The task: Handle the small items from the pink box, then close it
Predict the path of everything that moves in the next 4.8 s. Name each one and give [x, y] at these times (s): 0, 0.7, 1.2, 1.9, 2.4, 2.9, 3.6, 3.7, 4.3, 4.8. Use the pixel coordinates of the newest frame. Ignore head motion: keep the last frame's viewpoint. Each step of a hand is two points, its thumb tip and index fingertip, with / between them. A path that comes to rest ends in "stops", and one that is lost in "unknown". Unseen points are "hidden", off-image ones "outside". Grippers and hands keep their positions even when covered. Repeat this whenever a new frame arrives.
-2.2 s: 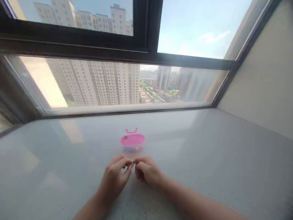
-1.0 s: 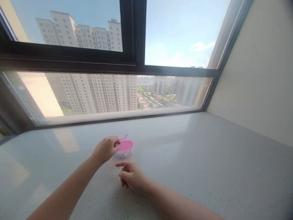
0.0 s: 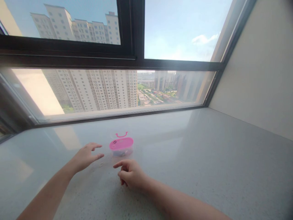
small yellowish ring: [102, 163] [96, 164] [102, 170] [107, 164] [108, 163] [110, 165] [110, 164] [110, 165] stops
small yellowish ring: hidden hidden hidden [119, 178] [121, 167] stops
left hand: [104, 152]/[103, 146] [100, 164]/[103, 163] [111, 165]/[107, 166] [116, 164]/[117, 165] [119, 164]/[118, 165] [122, 167]/[122, 170] [119, 165]/[120, 169] [120, 166]/[121, 171] [120, 166]/[120, 172] [122, 167]/[123, 170]
right hand: [121, 176]/[113, 168] [120, 176]/[113, 171] [115, 175]/[114, 170] [122, 179]/[118, 181] [123, 168]/[121, 170] [124, 167]/[123, 167] [120, 167]/[121, 169] [120, 166]/[121, 168] [120, 169]/[121, 171] [122, 168]/[123, 170]

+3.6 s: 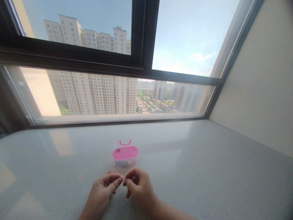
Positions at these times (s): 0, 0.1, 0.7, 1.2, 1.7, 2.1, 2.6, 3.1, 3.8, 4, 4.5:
small yellowish ring: [123, 177] [124, 178] [124, 179] [125, 180] [124, 184] [123, 177] stops
left hand: [124, 178]/[125, 183] [125, 179]/[125, 186] [124, 179]/[124, 187] [127, 181]/[128, 185] [128, 183]/[129, 194] [125, 176]/[124, 182] [126, 178]/[125, 184] stops
right hand: [125, 181]/[125, 182] [125, 180]/[125, 181] [124, 183]/[125, 185] [127, 182]/[128, 184] [127, 183]/[128, 183] [127, 179]/[128, 181] [128, 179]/[128, 180] [129, 178]/[128, 180] [129, 176]/[128, 181] stops

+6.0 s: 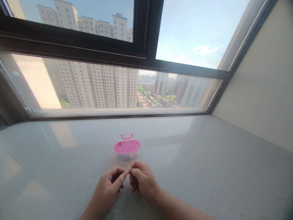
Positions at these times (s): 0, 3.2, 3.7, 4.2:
small yellowish ring: [127, 172] hidden [119, 163] [123, 165]
small yellowish ring: [130, 169] [131, 169] [133, 162] [130, 164]
right hand: [132, 171]/[130, 173] [131, 172]/[131, 177] [135, 164]/[134, 168] [131, 165]/[131, 168]

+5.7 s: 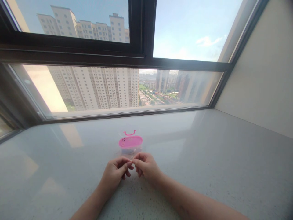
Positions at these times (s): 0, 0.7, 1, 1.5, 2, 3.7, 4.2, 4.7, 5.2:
small yellowish ring: [131, 161] [128, 158] [129, 159] [129, 160] [128, 160] [122, 146] [127, 147] [131, 147] [130, 148]
small yellowish ring: [133, 159] [134, 158] [134, 158] [134, 158] [134, 159] [135, 147] [136, 148] [137, 148] [139, 149]
left hand: [133, 162]/[133, 166] [130, 158]/[129, 164] [130, 159]/[129, 164] [131, 159]/[129, 165] [130, 159]/[128, 164] [124, 146]/[125, 152] unknown
right hand: [133, 161]/[134, 164] [134, 158]/[136, 161] [134, 158]/[136, 161] [135, 158]/[136, 161] [134, 159]/[136, 162] [135, 147]/[134, 151] unknown

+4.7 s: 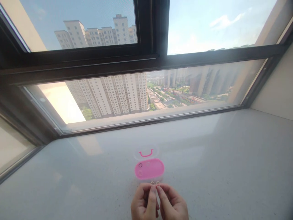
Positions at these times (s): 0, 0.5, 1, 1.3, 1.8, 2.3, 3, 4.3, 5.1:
small yellowish ring: [152, 183] [151, 182] [153, 182] [152, 181] stops
small yellowish ring: [160, 182] [162, 184] [157, 186] [156, 184] [156, 184] [158, 184] [157, 180] [166, 179] [163, 182]
left hand: [155, 185]/[157, 194] [154, 180]/[155, 189] [155, 181]/[155, 190] [154, 180]/[155, 189] [152, 181]/[154, 190] [152, 180]/[153, 189] [151, 178]/[152, 184] [154, 180]/[155, 187] [153, 181]/[155, 186]

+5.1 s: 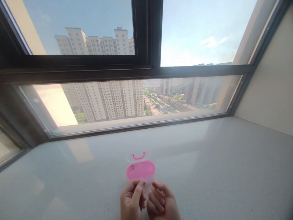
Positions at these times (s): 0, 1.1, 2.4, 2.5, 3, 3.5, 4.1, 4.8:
right hand: [156, 183]/[162, 197] [154, 183]/[156, 195] [153, 182]/[158, 201] [153, 182]/[158, 200] [153, 182]/[158, 201] [153, 182]/[156, 196] stops

